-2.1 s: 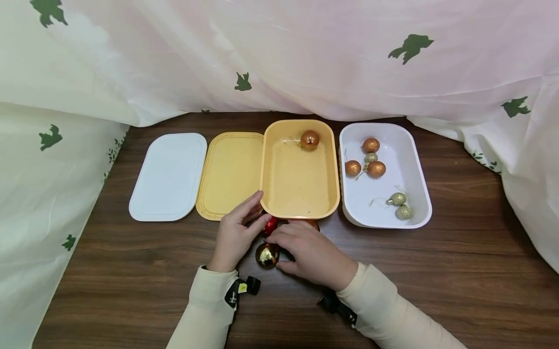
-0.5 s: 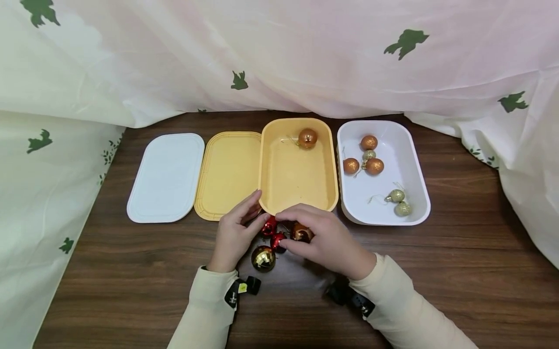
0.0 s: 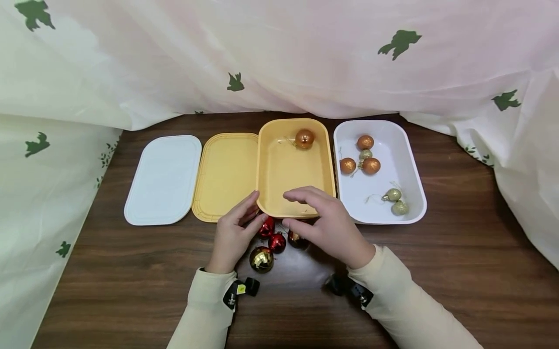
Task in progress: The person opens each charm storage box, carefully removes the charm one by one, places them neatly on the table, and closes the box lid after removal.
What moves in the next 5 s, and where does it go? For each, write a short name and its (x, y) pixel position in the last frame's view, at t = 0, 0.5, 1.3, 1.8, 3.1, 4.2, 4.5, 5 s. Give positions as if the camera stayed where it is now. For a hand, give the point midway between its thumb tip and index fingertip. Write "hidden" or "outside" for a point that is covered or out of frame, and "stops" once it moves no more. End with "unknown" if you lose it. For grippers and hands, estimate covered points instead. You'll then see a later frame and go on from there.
large shiny copper ball ornament: (304, 139) (304, 139) (304, 139) (304, 139) (297, 144) (287, 163) (287, 165) (288, 173)
right hand: (287, 211) (300, 185) (306, 158) (302, 150) (305, 144) (289, 164) (290, 165) (290, 174)

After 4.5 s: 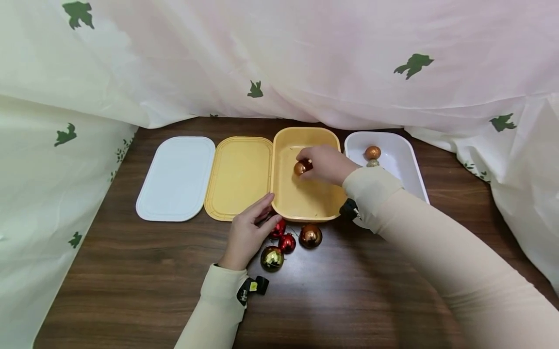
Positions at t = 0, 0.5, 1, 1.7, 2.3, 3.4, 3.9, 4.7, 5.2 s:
large shiny copper ball ornament: (301, 169) (303, 176) (300, 183) (305, 216) (306, 237) (296, 263) (294, 268) (294, 267) (297, 264)
right hand: (303, 169) (305, 177) (302, 184) (309, 221) (310, 244) (299, 269) (298, 273) (296, 270) (315, 247)

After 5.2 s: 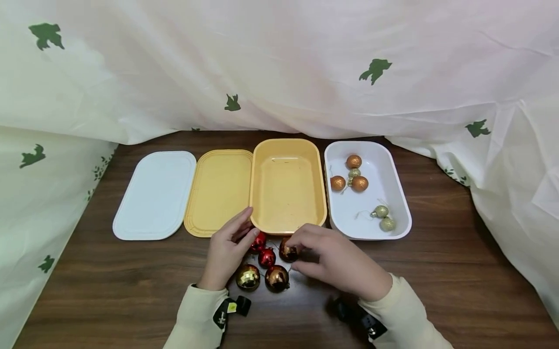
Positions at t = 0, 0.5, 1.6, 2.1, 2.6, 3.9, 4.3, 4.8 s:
left hand: (259, 221) (259, 221) (284, 215) (311, 209) (338, 199) (358, 178) (361, 176) (346, 182)
right hand: (292, 261) (318, 234) (400, 185) (410, 186) (410, 189) (404, 191) (401, 191) (399, 190)

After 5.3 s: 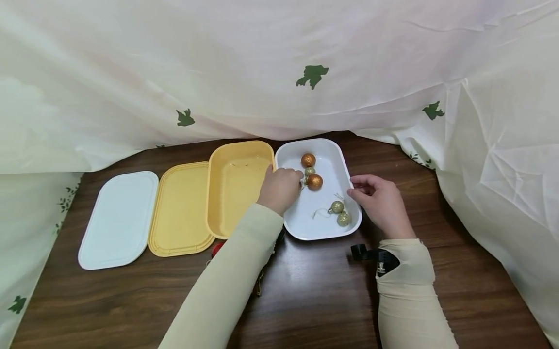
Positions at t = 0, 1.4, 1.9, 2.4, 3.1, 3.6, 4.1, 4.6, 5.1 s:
orange glitter ball ornament: hidden (298, 244) (292, 256) (291, 259) (291, 259) (293, 260) (293, 260) hidden hidden
left hand: (303, 185) (305, 245) (302, 259) (299, 260) (300, 256) (305, 247) (316, 230) (326, 220) (340, 214)

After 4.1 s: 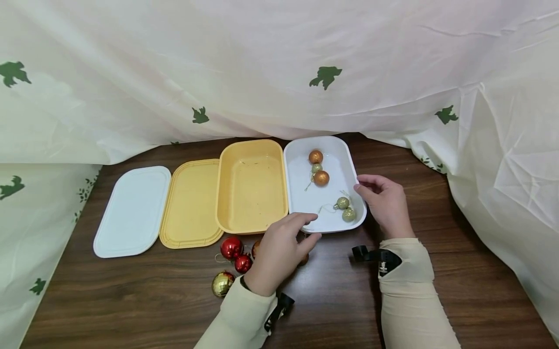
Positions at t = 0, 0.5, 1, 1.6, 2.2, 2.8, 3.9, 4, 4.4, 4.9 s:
small gold glitter ball ornament: (348, 214) (348, 214) (348, 214) (348, 214) (348, 214) (349, 212) (339, 217) (339, 221) (333, 246) (320, 261)
left hand: (324, 228) (335, 219) (349, 214) (353, 212) (353, 211) (358, 215) (349, 217) (348, 221) (343, 248) (330, 265)

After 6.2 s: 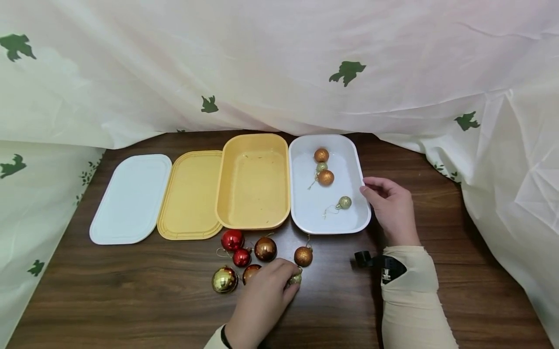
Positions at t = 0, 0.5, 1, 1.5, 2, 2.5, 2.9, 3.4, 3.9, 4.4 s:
small gold glitter ball ornament: (294, 277) (296, 277) (312, 278) stops
left hand: (305, 283) (304, 280) (309, 280) (323, 270) (329, 249) (347, 223) (356, 212) (359, 202) (354, 198) (351, 201)

